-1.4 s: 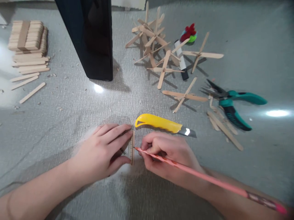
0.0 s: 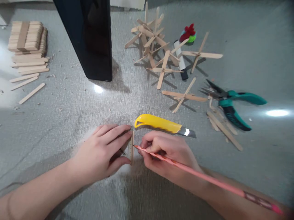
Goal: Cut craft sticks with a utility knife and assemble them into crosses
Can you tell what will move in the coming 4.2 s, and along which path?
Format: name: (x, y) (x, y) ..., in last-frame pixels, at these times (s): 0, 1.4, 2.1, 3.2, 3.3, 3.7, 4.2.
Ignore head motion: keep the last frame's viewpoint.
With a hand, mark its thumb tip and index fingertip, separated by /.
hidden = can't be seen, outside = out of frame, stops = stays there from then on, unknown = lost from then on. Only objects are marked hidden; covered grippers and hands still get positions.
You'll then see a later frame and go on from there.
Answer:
pink pencil: (202, 176) (202, 178) (195, 181) (200, 175) stops
right hand: (143, 148)/(153, 159) (143, 152)/(154, 163) (147, 155)/(148, 162) (142, 149)/(151, 159) (142, 149)/(151, 158) (142, 150)/(151, 160) (143, 151)/(152, 161)

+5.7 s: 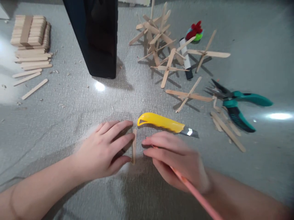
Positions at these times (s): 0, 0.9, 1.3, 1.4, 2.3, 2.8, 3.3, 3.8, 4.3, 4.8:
pink pencil: (189, 186) (170, 187) (175, 187) (175, 187) (176, 183) (176, 182) (176, 183) (176, 182) (177, 183) (204, 176)
clear plastic triangle ruler: (128, 149) (130, 151) (133, 151) stops
left hand: (130, 156)/(134, 137) (130, 155)/(132, 151) (129, 157)/(135, 149) (129, 158)/(134, 150) (130, 156)/(133, 150) (130, 156)/(133, 150) (129, 157)/(133, 150) (130, 156)/(134, 149) (131, 156)/(135, 150) (131, 155)/(132, 151)
right hand: (152, 152)/(143, 156) (145, 153)/(135, 154) (144, 152)/(138, 155) (144, 152)/(138, 154) (145, 152)/(137, 152) (146, 152)/(138, 153) (146, 152)/(139, 155) (147, 151)/(140, 155) (147, 151)/(139, 154) (151, 146)/(147, 151)

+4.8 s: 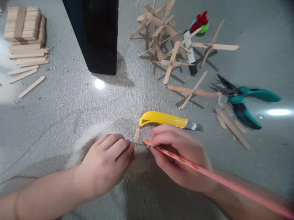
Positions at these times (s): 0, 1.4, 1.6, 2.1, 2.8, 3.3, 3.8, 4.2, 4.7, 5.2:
pink pencil: (211, 176) (205, 167) (206, 168) (205, 166) (204, 166) (204, 166) (207, 166) (205, 166) (194, 175) (202, 169)
left hand: (133, 153)/(134, 150) (132, 151)/(132, 153) (132, 150)/(131, 154) (131, 150)/(130, 155) (132, 150)/(131, 154) (132, 150)/(130, 155) (132, 150)/(130, 155) (132, 154)/(133, 156) (133, 158)/(135, 159) (134, 157)/(136, 156)
right hand: (153, 145)/(150, 150) (148, 147)/(157, 153) (148, 146)/(157, 154) (148, 146)/(156, 154) (148, 146)/(157, 155) (147, 146)/(155, 154) (149, 145)/(155, 153) (147, 143)/(146, 148) (146, 153)/(141, 151) (147, 146)/(142, 145)

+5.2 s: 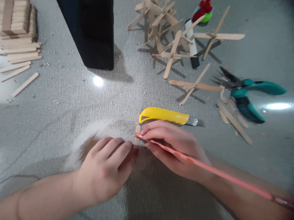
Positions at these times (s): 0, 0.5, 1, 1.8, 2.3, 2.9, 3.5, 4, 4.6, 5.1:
pink pencil: (205, 167) (205, 167) (205, 166) (211, 173) (211, 174) (209, 173) stops
right hand: (147, 144)/(142, 143) (148, 143)/(142, 142) (148, 143)/(143, 143) (150, 149)/(153, 156) (150, 150)/(155, 158) (148, 149)/(154, 157) stops

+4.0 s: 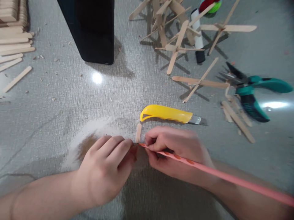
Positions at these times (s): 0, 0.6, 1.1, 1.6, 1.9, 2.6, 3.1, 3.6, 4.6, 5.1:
pink pencil: (215, 173) (215, 172) (216, 173) (176, 186) (178, 184) (175, 185) (175, 181) (175, 180) (207, 174) (205, 171)
clear plastic triangle ruler: (136, 149) (136, 149) (135, 149) (133, 146) (131, 136) (127, 135) stops
left hand: (131, 154)/(134, 155) (132, 153)/(134, 155) (131, 153)/(133, 155) (133, 155)/(133, 156) (134, 157)/(134, 158) (128, 150)/(132, 149) (129, 148)/(134, 142) stops
right hand: (150, 147)/(156, 155) (150, 146)/(158, 155) (150, 147)/(157, 157) (152, 144)/(137, 137) (153, 145)/(137, 135) (151, 144)/(135, 136) (150, 144)/(136, 136) (151, 144)/(137, 136) (151, 147)/(157, 154) (150, 145)/(158, 155)

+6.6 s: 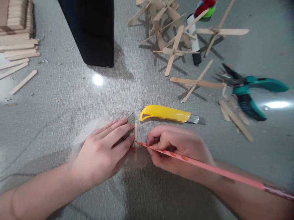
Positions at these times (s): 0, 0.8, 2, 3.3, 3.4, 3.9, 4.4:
pink pencil: (202, 165) (228, 178) (156, 107) (165, 115) stops
wooden craft stick: (136, 141) (139, 162) hidden hidden hidden hidden hidden
clear plastic triangle ruler: (129, 134) (127, 132) (115, 146) (119, 129) (119, 127) (120, 125) (120, 125)
yellow utility knife: (170, 113) (170, 113) (160, 114) (227, 175) (216, 166) (209, 157) (195, 148)
left hand: (128, 146)/(134, 140) (130, 146)/(140, 136) (128, 151)/(129, 139) (125, 147)/(131, 141) (126, 147)/(132, 137) (127, 147)/(134, 134) (128, 146)/(133, 134)
right hand: (150, 146)/(160, 156) (160, 149)/(167, 158) (178, 114)/(164, 106) (189, 151)/(210, 156) (182, 146)/(192, 144) (176, 154)/(174, 139) (165, 141)/(172, 139)

